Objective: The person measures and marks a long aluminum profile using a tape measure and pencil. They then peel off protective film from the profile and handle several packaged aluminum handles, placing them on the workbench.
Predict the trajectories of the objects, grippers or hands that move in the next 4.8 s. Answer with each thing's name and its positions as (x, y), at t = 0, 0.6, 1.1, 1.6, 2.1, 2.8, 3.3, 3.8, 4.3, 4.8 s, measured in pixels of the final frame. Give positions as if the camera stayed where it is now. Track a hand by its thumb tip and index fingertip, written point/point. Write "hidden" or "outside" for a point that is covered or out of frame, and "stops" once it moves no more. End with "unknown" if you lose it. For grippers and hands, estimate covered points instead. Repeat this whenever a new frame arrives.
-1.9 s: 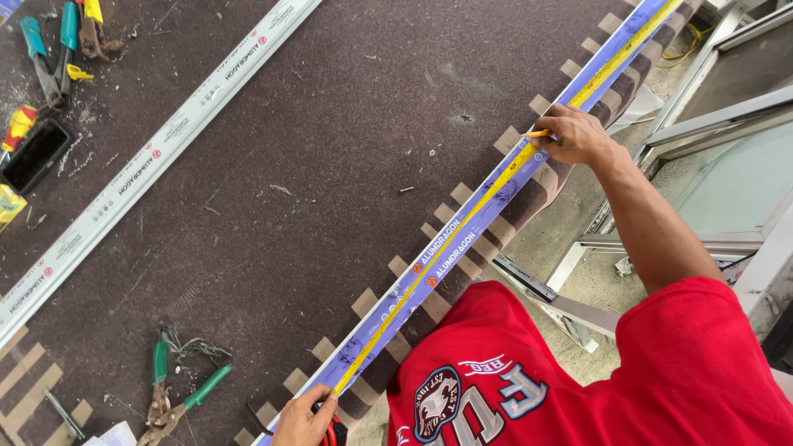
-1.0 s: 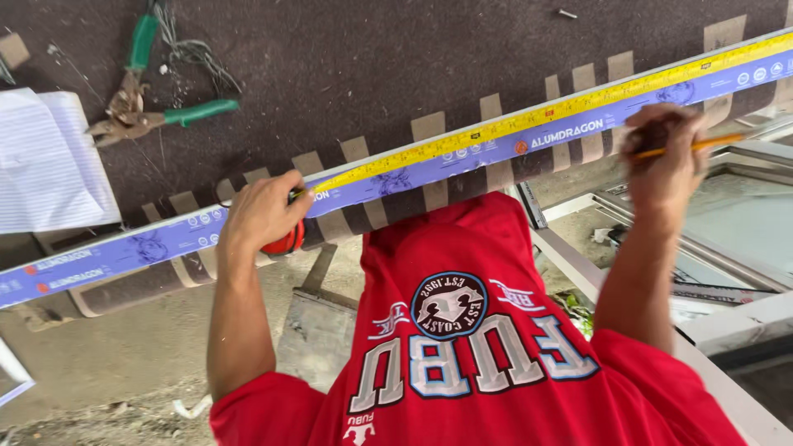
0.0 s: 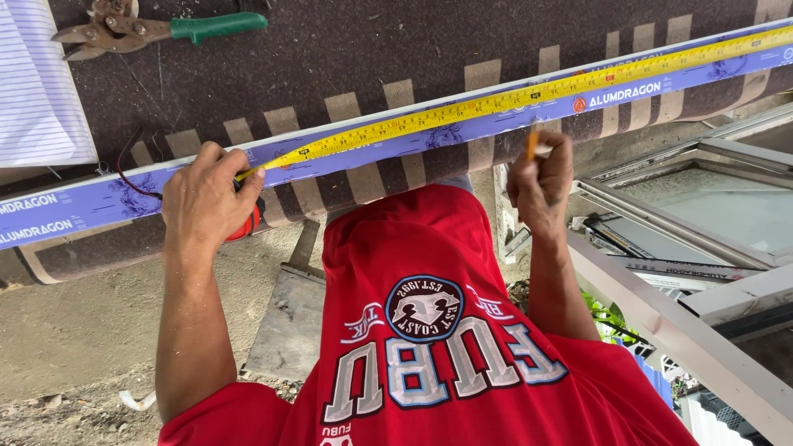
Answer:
orange pencil: (533, 144) (544, 166) (505, 150) (503, 151) (508, 146) (506, 145) (507, 145) (507, 144) (580, 177) (590, 177)
right hand: (535, 152)/(524, 149) (533, 148)/(493, 128) (473, 131)/(476, 131) (473, 131)/(474, 129) (478, 130)/(478, 128) (471, 128)/(476, 127) (469, 127)/(474, 127) (468, 126)/(474, 128) (557, 150)/(556, 152) (550, 154)/(547, 146)

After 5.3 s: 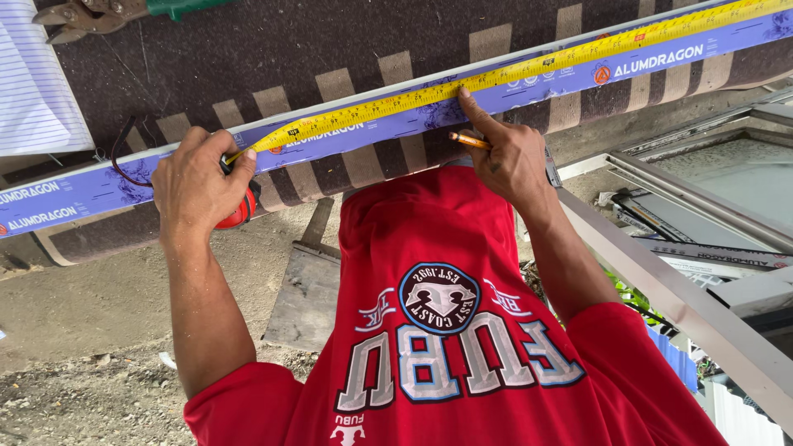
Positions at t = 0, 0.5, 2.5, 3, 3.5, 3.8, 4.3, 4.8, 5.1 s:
red and black tape measure: (238, 203) (238, 204) (396, 256) (370, 240) (496, 146) (561, 114) (533, 132) (532, 144) (532, 144)
orange pencil: (471, 141) (476, 136) hidden (362, 204) (494, 136) (564, 105) (534, 127) (522, 154) (523, 151)
left hand: (253, 155)/(236, 161) (254, 157)/(236, 162) (421, 227)/(426, 215) (320, 222)/(335, 209) (183, 193)/(179, 194) (131, 196)/(103, 209) (119, 190)/(90, 210) (122, 199)/(75, 206) (118, 197)/(77, 206)

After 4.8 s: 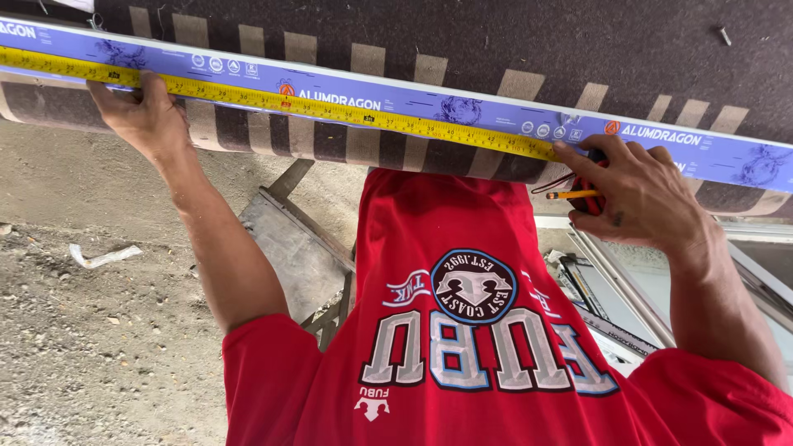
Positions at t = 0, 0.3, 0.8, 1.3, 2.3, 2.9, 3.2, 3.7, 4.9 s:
red and black tape measure: (589, 188) (589, 189) (592, 178) (505, 206) outside outside stops
orange pencil: (574, 195) (576, 192) (575, 179) (509, 207) outside outside stops
purple protective film strip: hidden hidden hidden hidden (571, 100) (571, 100) (571, 100) (571, 100) (559, 145)
left hand: (146, 73)/(87, 57) (142, 69)/(88, 59) (148, 72)/(90, 63) (283, 122)/(294, 120) (452, 129)/(460, 117) (469, 127)/(475, 117) (470, 130)/(467, 104) (477, 109)/(475, 102) (494, 197)/(476, 195)
right hand: (575, 227)/(560, 152) (577, 225)/(561, 150) (582, 217)/(562, 139) (508, 243)/(480, 159) outside (490, 132)/(498, 124) (497, 123)/(506, 119) (505, 109)/(514, 107) (530, 119)/(535, 121)

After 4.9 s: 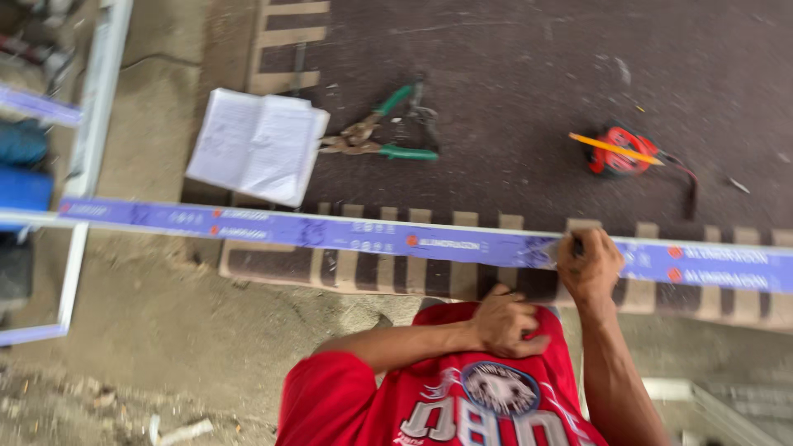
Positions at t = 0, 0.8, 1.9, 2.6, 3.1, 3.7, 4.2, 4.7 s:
purple protective film strip: (465, 245) (486, 237) (467, 231) (435, 229) (441, 230) (450, 232) (441, 234) (353, 228)
purple protective film strip: (576, 251) (604, 215) (659, 230) (746, 238) (746, 238) (672, 236) (671, 249) (655, 239)
left hand: (546, 303)/(530, 303) (538, 224)/(536, 222) (461, 210)/(458, 218) (412, 213)/(415, 216) (419, 214)/(421, 217) (430, 212)/(430, 214) (417, 219)/(412, 223) (301, 216)/(298, 219)
right hand: (565, 237)/(570, 238) (557, 235)/(563, 214) (673, 230)/(681, 233) (586, 277)/(620, 246) (569, 264)/(620, 228) (573, 269)/(607, 236) (695, 277)/(691, 265) (691, 266)/(685, 253)

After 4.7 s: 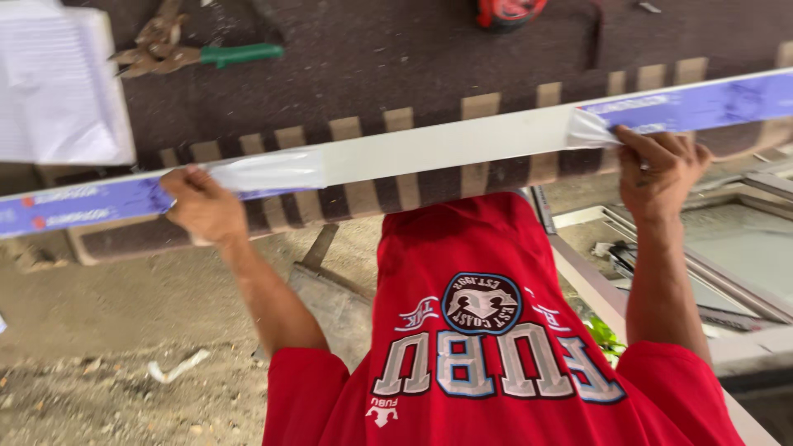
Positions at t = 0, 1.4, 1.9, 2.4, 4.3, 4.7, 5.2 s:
red and black tape measure: (509, 10) (510, 184) (477, 288) (357, 266) (337, 188) (337, 181) (341, 179)
orange pencil: hidden (567, 177) (498, 254) outside hidden (550, 185) (508, 170)
purple protective film strip: (592, 129) (641, 160) stops
left hand: (190, 171)/(189, 175) (460, 157)/(496, 146) (486, 326)/(473, 237) (359, 293)/(375, 230) (356, 206)/(350, 159) (359, 206)/(354, 160) (366, 204)/(360, 159)
right hand: (627, 149)/(622, 136) (536, 215)/(536, 169) (478, 278)/(474, 267) outside unknown

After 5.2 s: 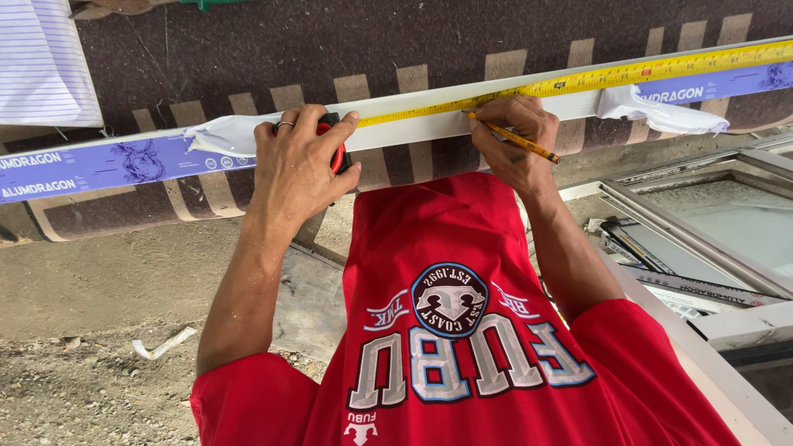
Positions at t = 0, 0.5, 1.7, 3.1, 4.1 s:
red and black tape measure: (331, 145) (331, 146) (355, 199) outside outside
orange pencil: (513, 138) (513, 137) hidden outside (330, 126)
left hand: (358, 174)/(352, 123) (359, 173)/(351, 123) (372, 230)/(371, 178) (327, 6)/outside (294, 121)/(328, 111)
right hand: (479, 121)/(482, 120) (478, 120)/(483, 121) outside outside (362, 117)/(339, 99)

